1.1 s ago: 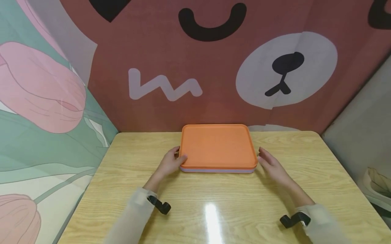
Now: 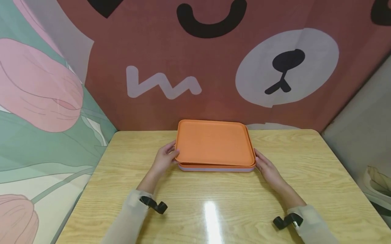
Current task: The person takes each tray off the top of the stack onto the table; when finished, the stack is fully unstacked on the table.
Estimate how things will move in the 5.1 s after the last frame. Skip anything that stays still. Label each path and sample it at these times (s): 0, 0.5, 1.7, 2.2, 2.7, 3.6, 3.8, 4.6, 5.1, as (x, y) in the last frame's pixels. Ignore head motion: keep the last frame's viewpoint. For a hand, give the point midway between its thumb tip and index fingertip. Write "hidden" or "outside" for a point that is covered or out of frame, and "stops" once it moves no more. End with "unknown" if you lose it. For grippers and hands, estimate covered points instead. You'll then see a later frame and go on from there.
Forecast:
orange plastic tray: (214, 142) (210, 144) (155, 142) hidden hidden (143, 150) stops
left hand: (180, 145) (175, 148) (115, 149) unknown

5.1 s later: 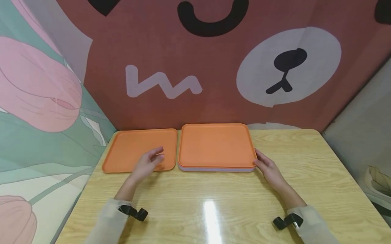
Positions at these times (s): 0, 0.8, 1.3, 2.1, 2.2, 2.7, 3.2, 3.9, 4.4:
orange plastic tray: (217, 145) (217, 145) (219, 144) (223, 142) (223, 142) (229, 143) (244, 144) (279, 149) (300, 155)
left hand: (164, 153) (183, 161) stops
right hand: (256, 154) (254, 153) (259, 151) (263, 148) (263, 148) (270, 151) (290, 154) (333, 163) (356, 170)

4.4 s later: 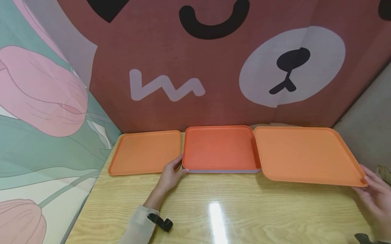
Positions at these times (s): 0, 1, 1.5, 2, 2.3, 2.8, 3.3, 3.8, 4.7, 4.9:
orange plastic tray: (305, 155) (305, 157) (302, 154) (300, 152) stops

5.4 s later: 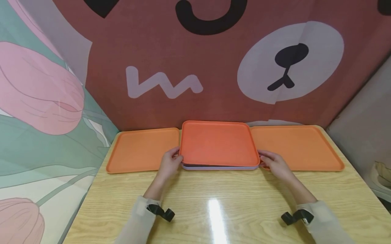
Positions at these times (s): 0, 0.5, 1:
left hand: (184, 151) (181, 153) (176, 156)

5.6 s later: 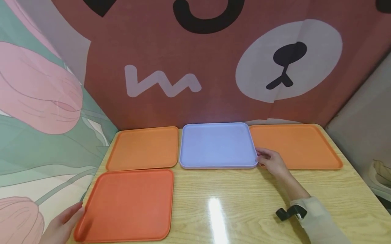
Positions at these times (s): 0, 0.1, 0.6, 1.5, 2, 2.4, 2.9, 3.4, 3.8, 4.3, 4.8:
lavender plastic tray: (218, 145) (218, 145) (218, 145) (218, 145) (218, 145) (217, 145) (220, 144) (221, 142) (220, 141) (221, 143) (228, 146)
left hand: (86, 203) (92, 198) (134, 170) (180, 153) (186, 158) stops
right hand: (258, 153) (258, 153) (258, 153) (258, 153) (256, 153) (256, 154) (260, 152) (261, 146) (261, 144) (262, 148) (273, 155)

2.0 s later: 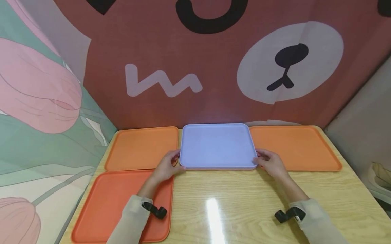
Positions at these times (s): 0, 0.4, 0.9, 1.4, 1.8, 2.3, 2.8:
lavender plastic tray: (218, 146) (217, 146) (220, 145) (221, 143) (221, 142) (222, 144) (229, 147)
right hand: (257, 154) (256, 155) (260, 154) (262, 147) (261, 146) (263, 149) (274, 157)

